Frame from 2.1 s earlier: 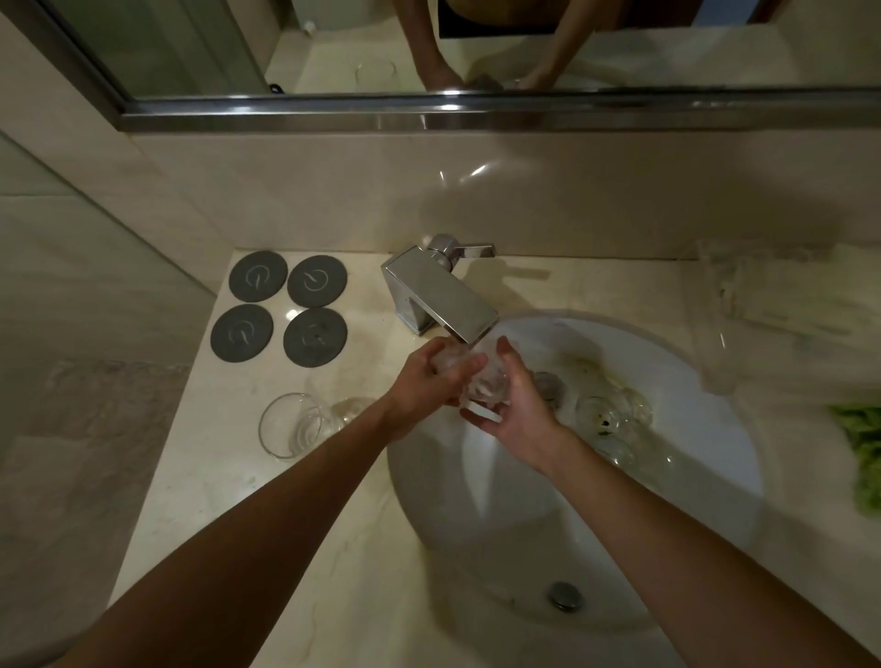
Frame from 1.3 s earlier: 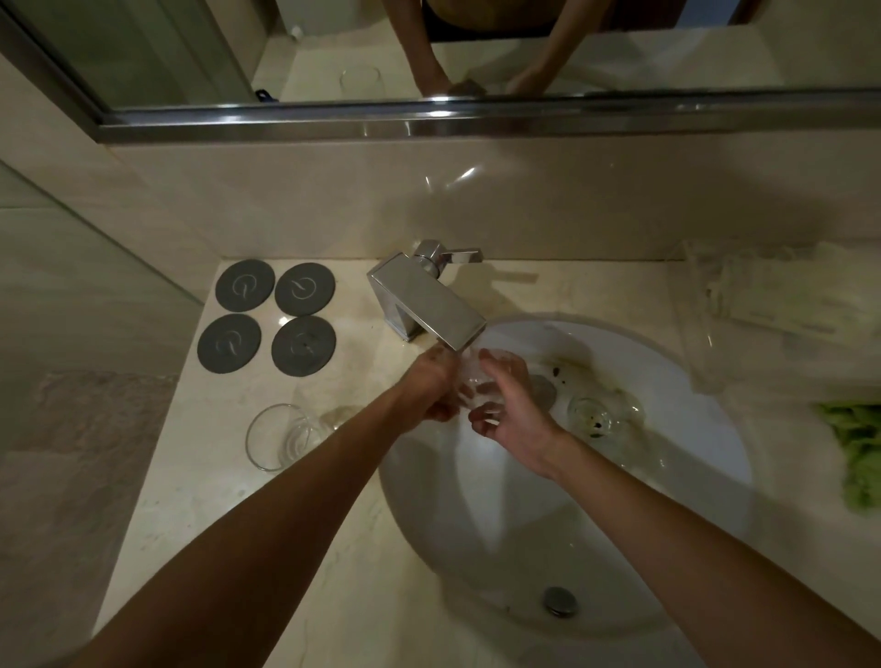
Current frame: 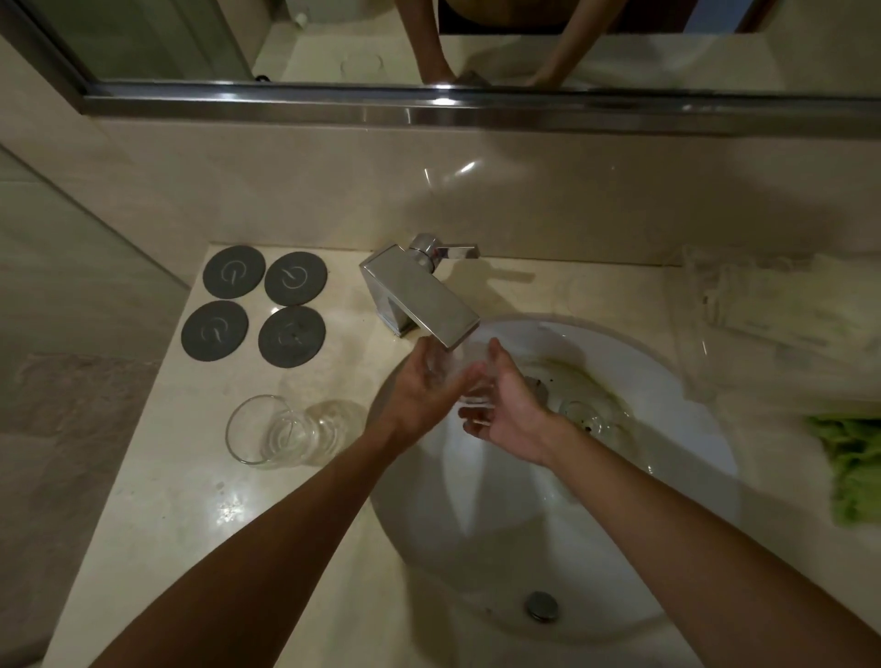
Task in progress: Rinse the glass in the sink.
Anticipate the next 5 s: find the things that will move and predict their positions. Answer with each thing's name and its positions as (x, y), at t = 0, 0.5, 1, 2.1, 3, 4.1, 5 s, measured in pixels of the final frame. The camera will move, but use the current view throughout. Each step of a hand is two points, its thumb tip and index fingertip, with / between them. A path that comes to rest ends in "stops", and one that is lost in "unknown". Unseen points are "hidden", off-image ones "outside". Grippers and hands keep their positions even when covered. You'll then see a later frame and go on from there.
left hand: (483, 363)/(458, 343) (469, 331)/(463, 350) (463, 347)/(464, 335) (437, 347)/(463, 348) (432, 376)/(458, 381) (461, 380)/(467, 359) (433, 351)/(466, 366)
right hand: (490, 341)/(455, 375) (485, 330)/(474, 326) (499, 330)/(468, 348) (437, 371)/(471, 354) (430, 385)/(475, 347) (452, 410)/(483, 340) (434, 416)/(468, 367)

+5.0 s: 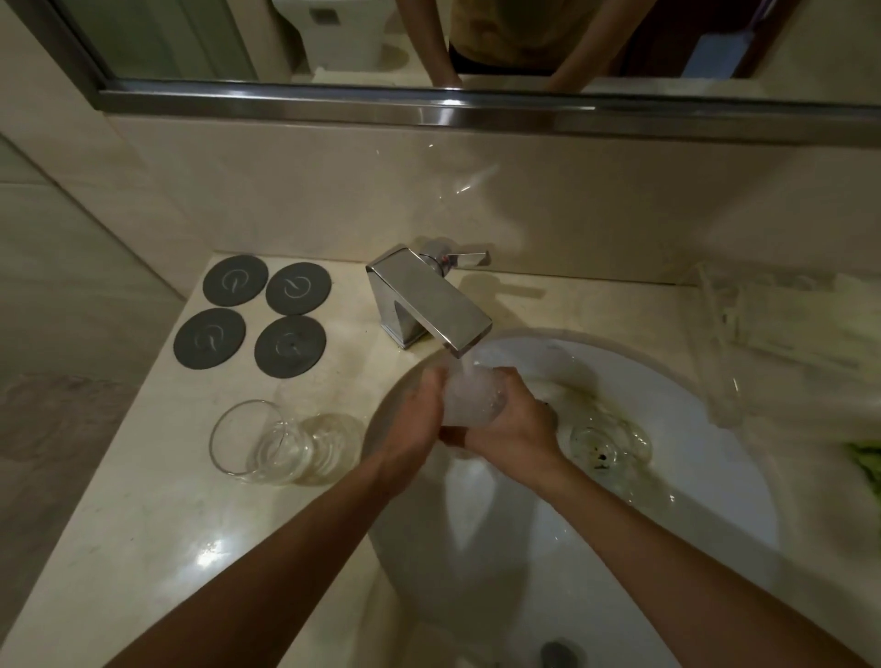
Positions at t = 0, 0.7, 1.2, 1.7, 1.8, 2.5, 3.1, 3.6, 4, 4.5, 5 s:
clear drinking glass: (471, 395) (392, 467) (291, 506) (280, 486) stops
clear drinking glass: (630, 489) (630, 489) (630, 489) (630, 489) (630, 489) (594, 490) (490, 447) (472, 395) (471, 383) (472, 401) (485, 397)
left hand: (436, 361)/(472, 377) (357, 491)/(367, 496) (283, 544)/(264, 539) (324, 562)/(295, 605) (371, 558)/(347, 595) (524, 487)/(509, 504) (486, 426)/(488, 430) (452, 402)/(462, 387) (446, 390)/(468, 401) (422, 390)/(453, 401) (436, 394)/(463, 411)
right hand: (436, 430)/(473, 380) (359, 472)/(389, 452) (265, 554)/(282, 458) (351, 529)/(361, 470) (403, 521)/(406, 482) (556, 523)/(629, 493) (469, 463)/(514, 419) (435, 415)/(482, 368) (440, 418)/(480, 364) (437, 417)/(480, 380) (442, 410)/(488, 386)

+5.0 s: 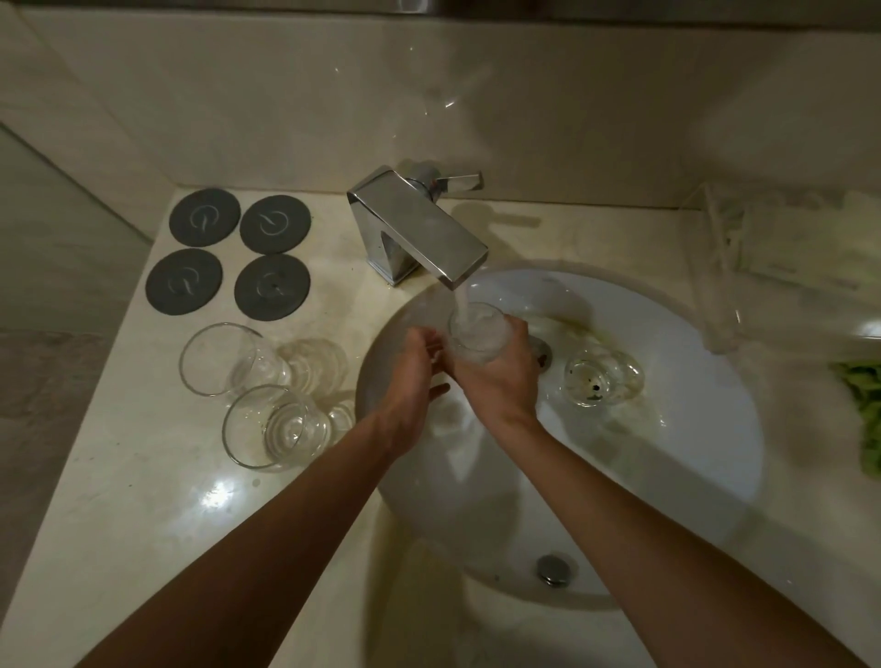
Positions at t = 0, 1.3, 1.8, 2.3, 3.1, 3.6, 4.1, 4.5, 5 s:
clear drinking glass: (479, 335) (466, 338) (479, 326) (481, 328) (490, 331) (497, 330) (497, 341) (484, 336) (471, 325)
left hand: (431, 331)/(458, 347) (463, 351)/(469, 358) (460, 328)/(467, 315) (513, 357)/(514, 308) (491, 383)/(521, 349) (498, 381)/(533, 341) (491, 357)/(504, 343) (477, 340)/(480, 341) (461, 327)/(467, 316)
right hand: (437, 346)/(484, 321) (436, 370)/(472, 310) (453, 357)/(494, 300) (477, 368)/(487, 297) (489, 367)/(494, 292) (494, 361)/(509, 294) (487, 376)/(503, 317) (453, 363)/(486, 316) (476, 334)/(466, 300)

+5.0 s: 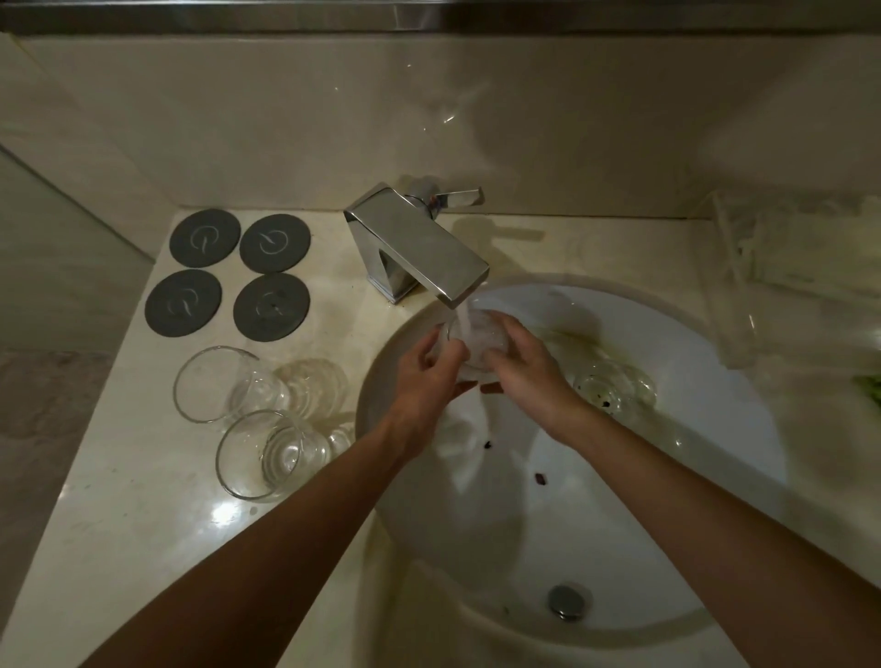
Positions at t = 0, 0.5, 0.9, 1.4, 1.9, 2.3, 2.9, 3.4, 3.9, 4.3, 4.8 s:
clear drinking glass: (474, 343) (477, 346) (481, 362) (469, 342) (485, 355) (490, 364) (493, 352) (477, 349) (486, 341) (472, 343) (463, 345)
left hand: (463, 345)/(470, 333) (475, 347)/(480, 338) (485, 353)/(479, 342) (461, 339)/(469, 342) (475, 370)/(494, 355) (462, 353)/(469, 364) (472, 352)/(475, 357) (460, 359)/(459, 346) (443, 336)/(463, 349) (434, 314)/(467, 341) (445, 306)/(451, 314)
right hand: (479, 351)/(468, 317) (493, 323)/(479, 331) (501, 342)/(496, 358) (473, 349)/(462, 354) (454, 393)/(492, 328) (476, 402)/(499, 334) (539, 361)/(500, 315) (493, 393)/(497, 316) (456, 371)/(492, 317) (446, 348)/(483, 310) (486, 302)/(451, 327)

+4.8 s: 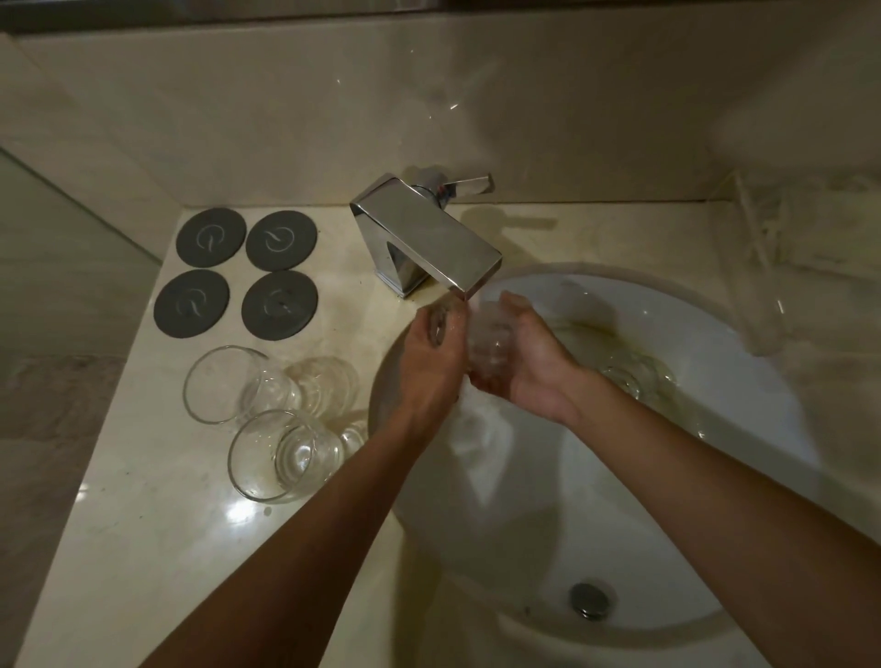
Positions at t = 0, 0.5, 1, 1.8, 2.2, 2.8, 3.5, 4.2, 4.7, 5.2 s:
clear drinking glass: (475, 339) (472, 332) (480, 356) (476, 326) (483, 332) (493, 338) (498, 335) (485, 331) (484, 327) (496, 323)
left hand: (455, 300)/(461, 308) (484, 308)/(464, 305) (471, 311)/(481, 354) (504, 308)/(477, 297) (467, 295)/(478, 327) (466, 321)/(485, 335) (491, 308)/(483, 329) (477, 309)/(472, 318) (451, 299)/(469, 313) (454, 366)/(458, 345)
right hand: (498, 294)/(462, 321) (498, 287)/(463, 316) (499, 317)/(476, 331) (505, 280)/(485, 315) (483, 305)/(488, 291) (521, 314)/(497, 344) (521, 307)/(490, 343) (507, 300)/(476, 333) (507, 295)/(482, 318) (463, 322)/(503, 290)

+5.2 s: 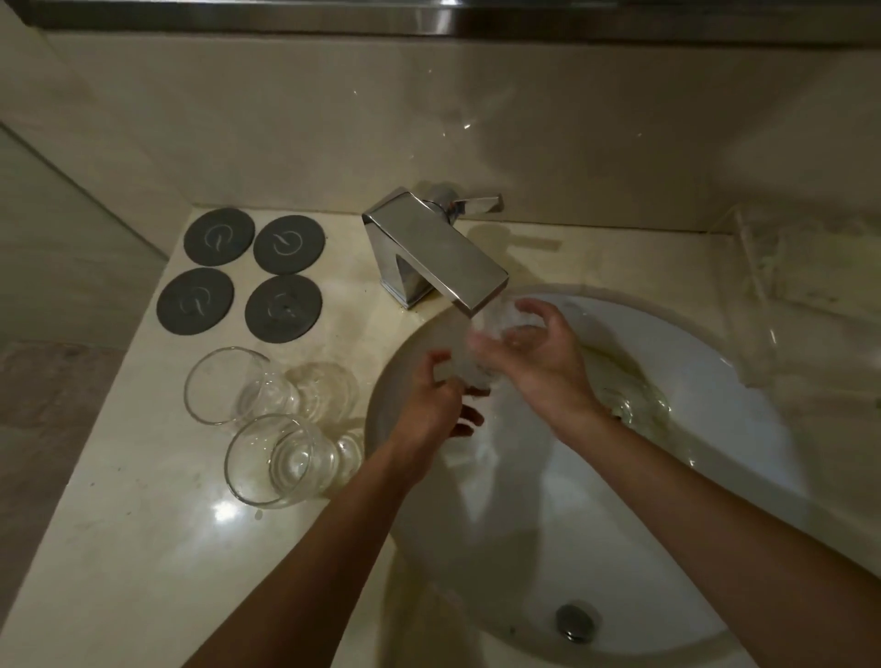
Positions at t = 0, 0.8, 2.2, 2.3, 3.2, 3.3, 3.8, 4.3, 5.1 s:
clear drinking glass: (498, 337) (480, 350) (344, 556) (329, 559) (281, 566) stops
clear drinking glass: (628, 408) (628, 408) (628, 408) (628, 408) (628, 408) (628, 408) (613, 406) (524, 379) (477, 357)
left hand: (454, 377)/(459, 357) (425, 399)/(433, 356) (284, 583)/(294, 591) (271, 590)/(278, 598) (488, 455)/(480, 456) (535, 451)/(527, 450) (560, 429)/(545, 424) (465, 378)/(476, 389) (413, 366)/(439, 367)
right hand: (466, 336)/(507, 305) (445, 371)/(501, 326) (306, 644)/(328, 507) (304, 641)/(298, 510) (552, 493)/(560, 462) (600, 480)/(613, 446) (583, 439)/(632, 379) (496, 406)/(537, 349) (438, 385)/(490, 329)

